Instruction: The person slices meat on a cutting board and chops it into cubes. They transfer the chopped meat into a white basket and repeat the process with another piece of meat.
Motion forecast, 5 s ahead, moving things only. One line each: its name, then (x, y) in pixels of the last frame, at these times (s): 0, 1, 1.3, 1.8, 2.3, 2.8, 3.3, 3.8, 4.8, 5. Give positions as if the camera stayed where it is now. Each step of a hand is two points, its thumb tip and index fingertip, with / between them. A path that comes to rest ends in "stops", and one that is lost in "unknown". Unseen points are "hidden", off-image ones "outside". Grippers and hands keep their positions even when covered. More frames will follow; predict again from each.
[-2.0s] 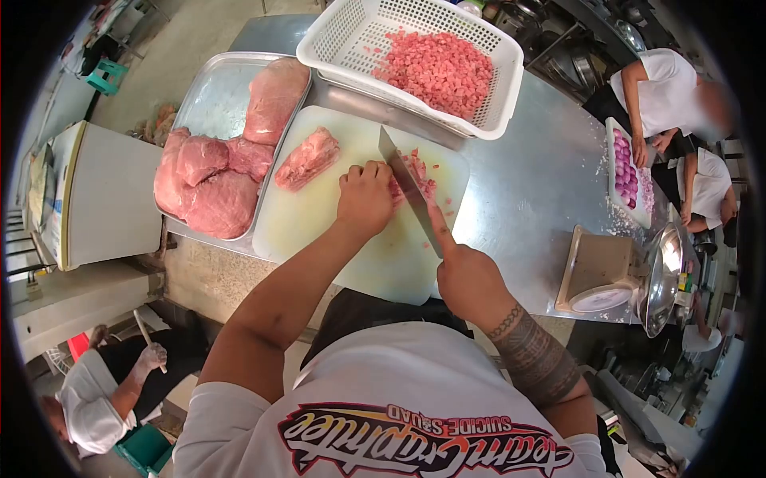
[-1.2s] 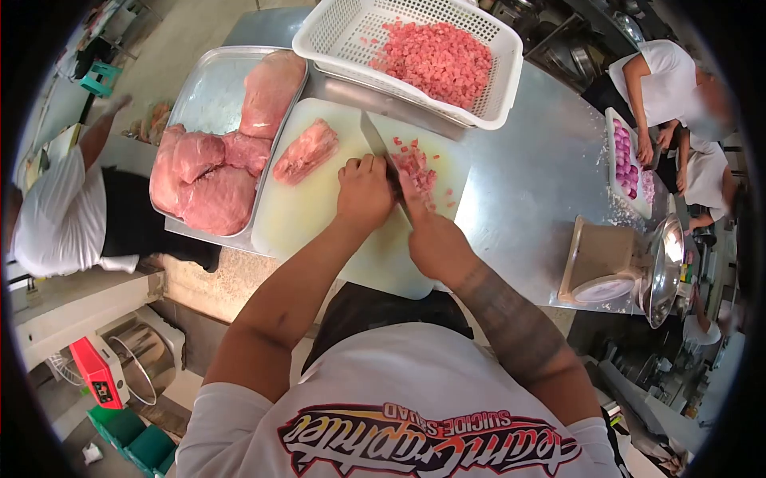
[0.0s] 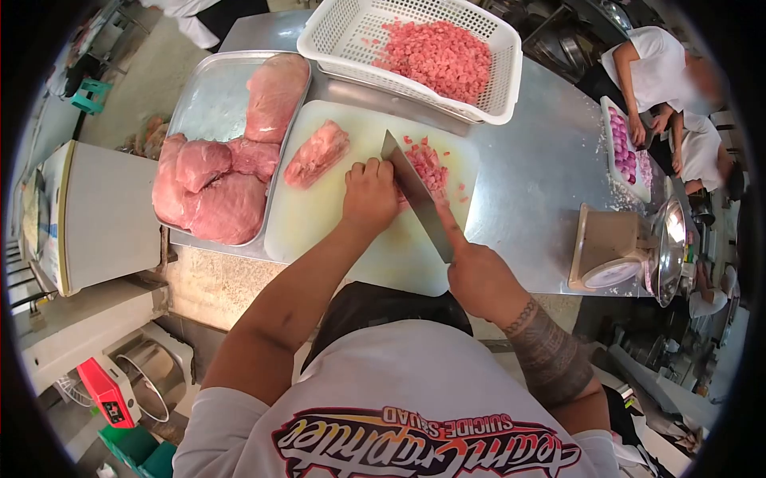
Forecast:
steel cleaver: (418, 198) (380, 155) (387, 171) (394, 176) (408, 198) (379, 153) (388, 195) (391, 203) (380, 204) (364, 163)
left hand: (394, 187)/(387, 171) (384, 192)/(383, 179) (381, 189)/(380, 176) (382, 186)/(381, 176) (376, 192)/(378, 177) (377, 193)/(379, 178) (371, 192)/(375, 178) (362, 189)/(367, 173) (352, 181)/(359, 179) (353, 178)/(358, 178)
right hand: (461, 269)/(446, 203) (410, 220)/(400, 167) (419, 243)/(414, 185) (420, 239)/(417, 185) (446, 276)/(439, 211) (407, 220)/(405, 163) (420, 262)/(416, 201) (428, 281)/(423, 215) (408, 281)/(406, 216) (385, 239)/(387, 182)

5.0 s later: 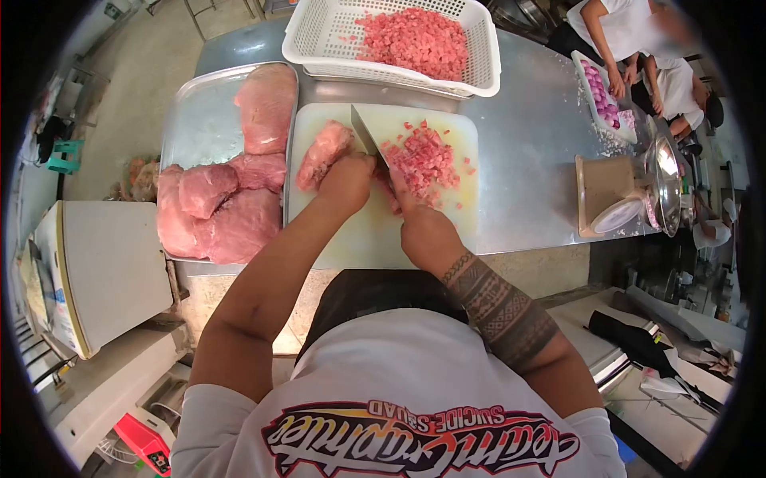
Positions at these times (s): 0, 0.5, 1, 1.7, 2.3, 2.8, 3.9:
steel cleaver: (376, 154) (394, 189) (381, 156) (442, 129) (460, 176) (458, 230) (485, 178)
left hand: (364, 172)/(367, 170) (364, 171)/(366, 171) (363, 176)/(370, 175) (341, 215)/(348, 197) (398, 250)/(391, 207) (439, 234)/(453, 193) (450, 139)/(445, 132)
right hand: (411, 223)/(402, 168) (432, 257)/(422, 198) (412, 211)/(408, 158) (468, 227)/(466, 180) (485, 239)/(480, 215) (521, 256)/(508, 234) (497, 238)/(498, 220)

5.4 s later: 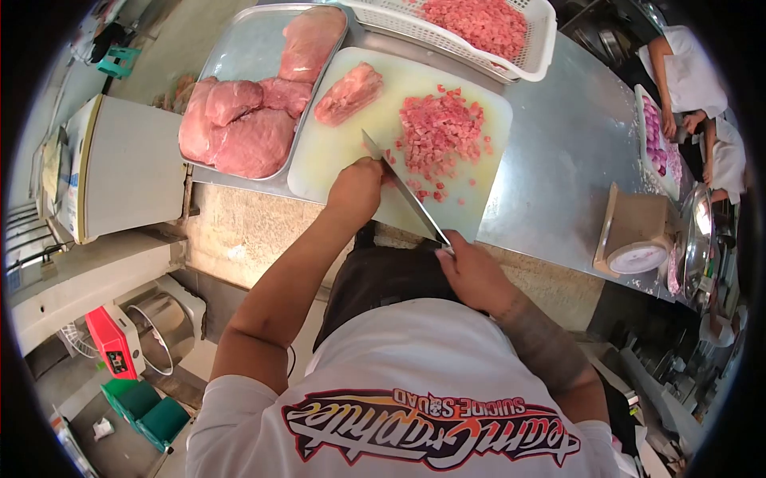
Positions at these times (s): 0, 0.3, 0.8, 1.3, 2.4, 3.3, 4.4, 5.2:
steel cleaver: (407, 191) (404, 181) (511, 131) (462, 151) (496, 169) (502, 203) (459, 151) (502, 222)
batch of diced raw pork: (439, 134) (439, 134) (439, 134) (433, 141) (433, 148) (434, 146) (444, 129) hidden
left hand: (380, 178)/(376, 177) (391, 185)/(380, 176) (377, 149)/(356, 117) (426, 157)/(410, 113) (442, 56)/(432, 43) (427, 191)/(434, 133) (472, 187)/(474, 133) (412, 181)/(421, 121)
right hand: (441, 255)/(444, 237) (437, 238)/(441, 224) (533, 210)/(536, 190) (488, 223)/(489, 203) (481, 238)/(492, 227) (553, 262)/(555, 248) (447, 219)/(446, 212) (485, 273)/(487, 271)

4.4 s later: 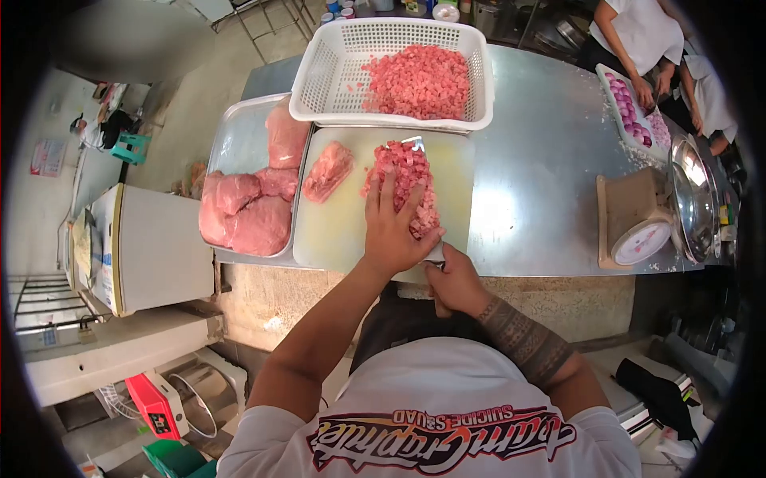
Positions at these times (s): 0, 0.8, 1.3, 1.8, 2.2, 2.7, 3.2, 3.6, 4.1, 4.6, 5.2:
steel cleaver: (423, 201) (486, 253) (418, 198) (392, 179) (454, 236) (444, 226) (387, 202) (391, 209) (392, 204) (391, 216) (382, 215)
oblong piece of raw pork: (328, 172) (328, 172) (328, 172) (328, 172) (328, 172) (332, 169) (372, 215) (370, 219) (373, 217) stops
left hand: (439, 230)/(423, 183) (394, 236)/(388, 182) (426, 218)/(409, 172) (400, 188)/(400, 150) (359, 68)/(356, 67) (341, 184)/(326, 149) (398, 237)/(359, 205) (367, 227)/(349, 189) (366, 217)/(363, 192) stops
right hand: (424, 263)/(425, 257) (479, 304)/(482, 301) (407, 250)/(416, 250) (387, 252)/(396, 247) (443, 295)/(447, 286) (455, 285)/(466, 268) (419, 262)/(421, 248) (429, 271)/(432, 259) (430, 272)/(431, 254) (430, 290)/(432, 276) (420, 279)/(419, 268)

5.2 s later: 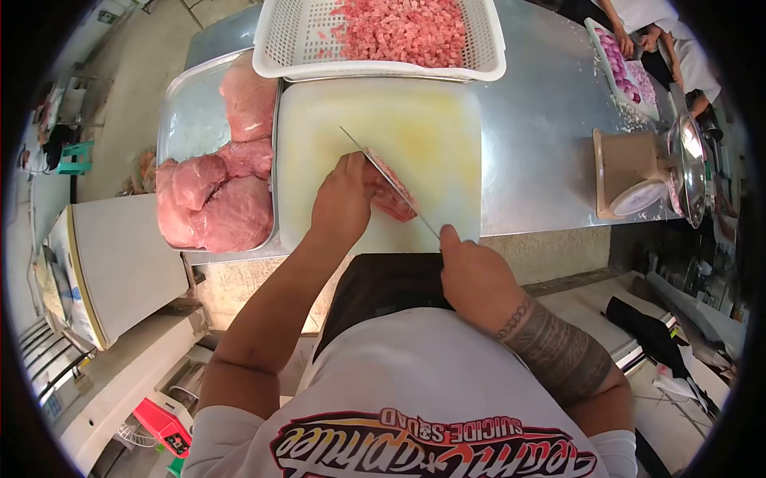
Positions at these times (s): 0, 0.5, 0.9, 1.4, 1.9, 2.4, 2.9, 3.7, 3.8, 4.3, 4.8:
steel cleaver: (394, 185) (392, 180) (402, 192) (363, 167) (369, 166) (415, 168) (387, 188) (380, 168) (384, 169) (387, 199) (357, 173)
oblong piece of raw pork: (388, 189) (386, 192) (393, 182) (391, 175) (395, 178) (391, 183) (397, 173) (398, 177) (398, 176) (394, 175) (389, 173)
left hand: (370, 191)/(359, 163) (372, 189)/(363, 164) (371, 188)/(360, 162) (368, 189)/(360, 171) (371, 191)/(360, 174) (370, 189)/(358, 166) (371, 188)/(359, 171) (366, 187)/(355, 170) (365, 185)/(354, 169) (362, 185)/(352, 174) (358, 188)/(349, 180)
right hand: (450, 256)/(446, 243) (446, 255)/(447, 242) (468, 281)/(470, 264) (424, 243)/(421, 228) (426, 240)/(426, 226) (472, 259)/(478, 247) (452, 269)/(452, 256) (438, 234)/(439, 221) (442, 234)/(445, 220) (452, 279)/(454, 268) (419, 247)/(418, 237)

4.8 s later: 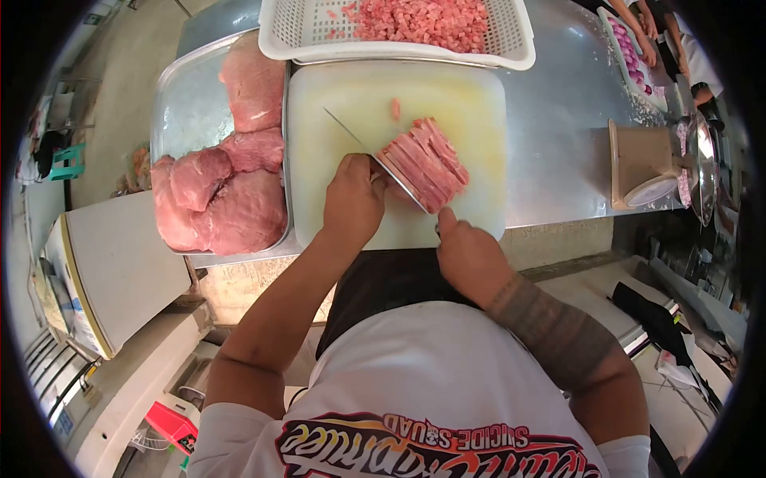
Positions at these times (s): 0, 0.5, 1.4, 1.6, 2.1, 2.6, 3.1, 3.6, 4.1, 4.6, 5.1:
steel cleaver: (382, 165) (446, 132) (505, 156) (498, 155) (491, 150) (468, 147) (481, 162) (468, 148) (458, 137) (446, 127) (422, 128)
oblong piece of raw pork: (420, 166) (422, 170) (422, 156) (421, 150) (419, 159) (411, 151) (410, 150) (412, 144) (417, 146) (418, 143) (424, 143)
left hand: (383, 181)/(373, 173) (407, 184)/(392, 141) (443, 171)/(419, 130) (450, 164)/(406, 133) (422, 137)/(410, 128) (442, 149)/(427, 122) (436, 151)/(425, 127) (433, 152)/(419, 131) (425, 149)/(416, 134) (444, 154)/(419, 130) (437, 157)/(413, 134)
right hand: (450, 244)/(449, 234) (485, 240)/(493, 226) (506, 243)/(516, 229) (512, 241)/(519, 224) (519, 230)/(523, 218) (510, 223)/(512, 209) (528, 244)/(529, 226) (525, 235)/(527, 222) (515, 225)/(515, 212) (492, 198)/(494, 186) (478, 202)/(474, 185)

